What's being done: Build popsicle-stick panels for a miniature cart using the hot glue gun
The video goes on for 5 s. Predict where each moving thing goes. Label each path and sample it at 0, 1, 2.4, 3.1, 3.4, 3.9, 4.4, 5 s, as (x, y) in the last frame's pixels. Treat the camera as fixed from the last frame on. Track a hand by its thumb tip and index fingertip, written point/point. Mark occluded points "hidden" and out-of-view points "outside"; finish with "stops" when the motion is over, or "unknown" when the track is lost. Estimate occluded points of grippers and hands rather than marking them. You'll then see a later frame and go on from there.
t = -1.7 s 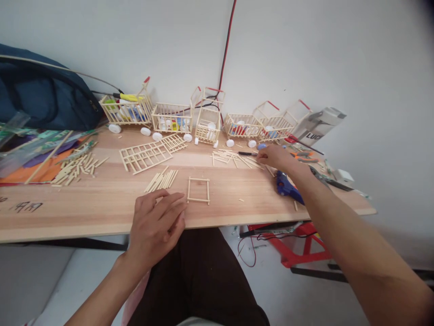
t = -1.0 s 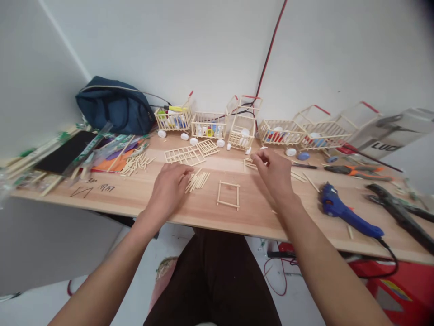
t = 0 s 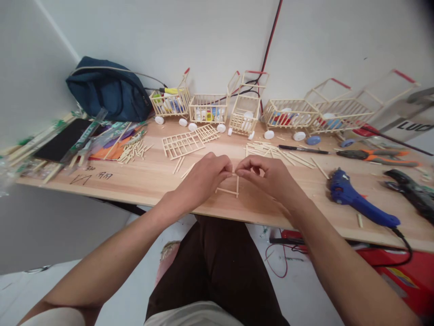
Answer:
short wooden stick: (233, 174) (227, 188) (227, 187) (230, 181) (248, 155) stops
left hand: (226, 173)/(228, 177) (210, 185)/(216, 187) (212, 179)/(217, 181) (211, 196)/(219, 190) (227, 213)/(236, 199) (234, 219)/(238, 199) (231, 216)/(239, 200) (230, 218)/(238, 197)
right hand: (238, 171)/(238, 174) (247, 184)/(246, 191) (242, 189)/(242, 189) (233, 181)/(234, 183) (254, 156)/(255, 158) (258, 155)/(258, 158) (256, 158)/(256, 160) (255, 157)/(254, 160)

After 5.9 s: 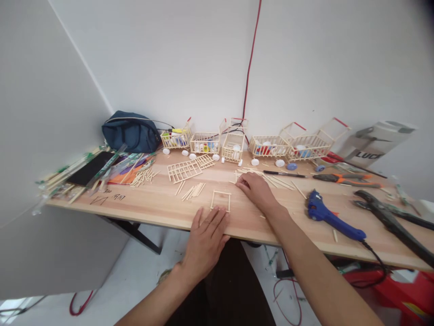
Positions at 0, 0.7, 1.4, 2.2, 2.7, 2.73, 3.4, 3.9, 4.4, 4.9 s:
left hand: (224, 234)/(231, 217) (225, 235)/(225, 213) (227, 233)/(226, 213) (219, 232)/(225, 212) (232, 239)/(227, 213) (233, 239)/(227, 212) (234, 233)/(227, 210) (223, 227)/(221, 199) (237, 239)/(228, 211) (220, 176)/(223, 170)

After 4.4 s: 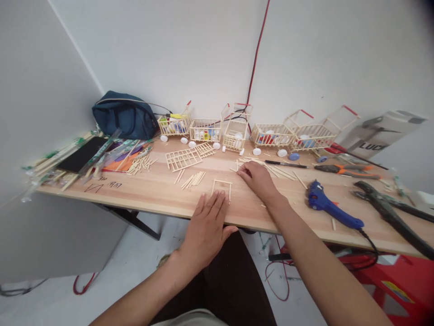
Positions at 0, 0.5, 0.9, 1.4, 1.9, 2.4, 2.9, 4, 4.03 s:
blue hot glue gun: (326, 203) (326, 203) (326, 203) (326, 203) (362, 186) (274, 159) (266, 173) (248, 185) (248, 185)
short wooden stick: (235, 171) (234, 172) (235, 171) (220, 153) (219, 155) (218, 166) (219, 168) hidden hidden
left hand: (238, 228)/(229, 200) (222, 165)/(225, 158) (232, 172)/(230, 175) (220, 156)/(220, 156) (223, 153)/(221, 159) (226, 162)/(223, 166) (226, 161)/(226, 166) (219, 170)/(220, 170) (219, 169)/(220, 170)
right hand: (240, 172)/(241, 175) (239, 172)/(240, 174) (236, 167)/(237, 174) (315, 185)/(321, 179) (338, 191)/(344, 195) (266, 165)/(260, 171) (259, 177)/(254, 185) (242, 189)/(247, 204) (241, 189)/(247, 204)

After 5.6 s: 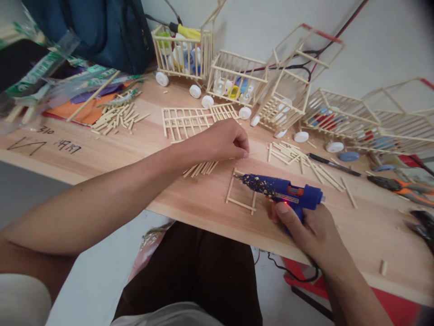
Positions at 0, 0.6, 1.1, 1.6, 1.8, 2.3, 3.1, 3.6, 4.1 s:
blue hot glue gun: (285, 193) (286, 194) (287, 195) (288, 195) (286, 195) (297, 195) (321, 211) (316, 210) (316, 210)
right hand: (277, 204)/(282, 222) (275, 202)/(283, 223) (274, 206)/(284, 225) (274, 204)/(284, 224) (274, 205)/(284, 225) (282, 204)/(283, 222) (312, 223)/(309, 243) (307, 221)/(308, 243) (305, 220)/(311, 245)

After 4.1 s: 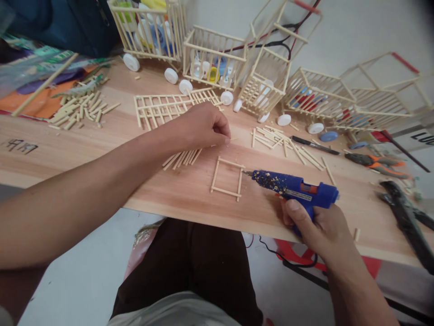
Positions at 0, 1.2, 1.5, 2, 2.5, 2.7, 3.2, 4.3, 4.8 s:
blue hot glue gun: (296, 190) (297, 192) (296, 192) (320, 191) (397, 172) (360, 174) (371, 202) stops
short wooden stick: hidden hidden hidden hidden (236, 126) (241, 120) (232, 145) (232, 164) (230, 167)
left hand: (227, 142)/(225, 143) (227, 142)/(225, 144) (227, 143)/(225, 144) (226, 141)/(225, 142) (228, 132)/(230, 131) (231, 126)/(236, 124) (230, 147)/(231, 152) (213, 154)/(221, 158) (208, 159)/(215, 163)
right hand: (286, 201)/(294, 224) (284, 202)/(283, 215) (284, 202)/(289, 220) (316, 202)/(301, 217) (327, 189)/(331, 182) (331, 185)/(350, 173) (346, 198)/(364, 189) (253, 171)/(252, 173) (247, 173)/(249, 174)

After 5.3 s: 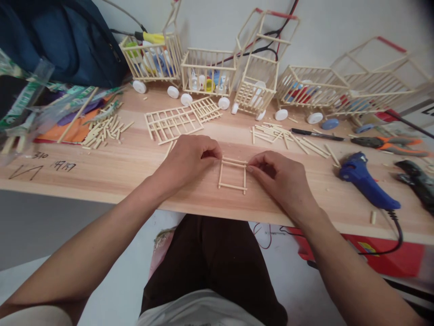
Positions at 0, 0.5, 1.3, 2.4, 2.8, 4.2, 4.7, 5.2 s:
left hand: (214, 160)/(220, 163) (216, 158)/(224, 161) (223, 161)/(224, 165) (216, 159)/(230, 162) (218, 169)/(230, 170) (223, 174)/(235, 169) stops
right hand: (249, 168)/(250, 169) (255, 165)/(254, 167) (251, 168)/(253, 169) (249, 175)/(241, 157) (245, 181)/(237, 167) (238, 186)/(232, 163) (238, 187)/(231, 162) (242, 184)/(235, 166)

